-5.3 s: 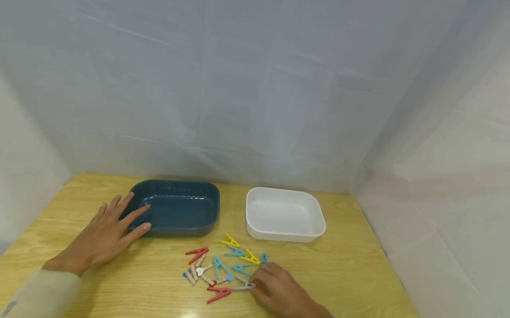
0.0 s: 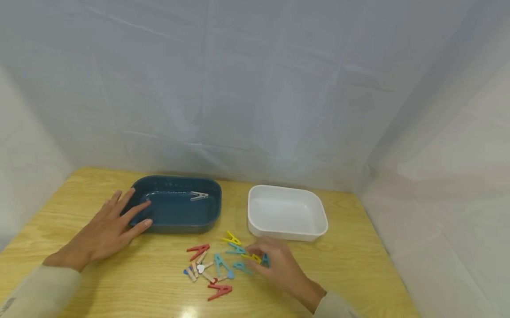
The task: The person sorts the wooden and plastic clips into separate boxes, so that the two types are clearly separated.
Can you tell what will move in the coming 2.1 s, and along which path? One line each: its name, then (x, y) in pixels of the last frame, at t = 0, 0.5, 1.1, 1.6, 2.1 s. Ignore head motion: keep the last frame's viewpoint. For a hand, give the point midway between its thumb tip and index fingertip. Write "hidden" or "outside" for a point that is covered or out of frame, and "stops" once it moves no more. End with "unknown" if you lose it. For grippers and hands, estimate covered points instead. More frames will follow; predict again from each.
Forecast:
light blue plastic clip: (241, 266) (242, 266) (242, 268) (241, 263) (233, 246)
right hand: (239, 253) (241, 263) (240, 266) (239, 261) (230, 244)

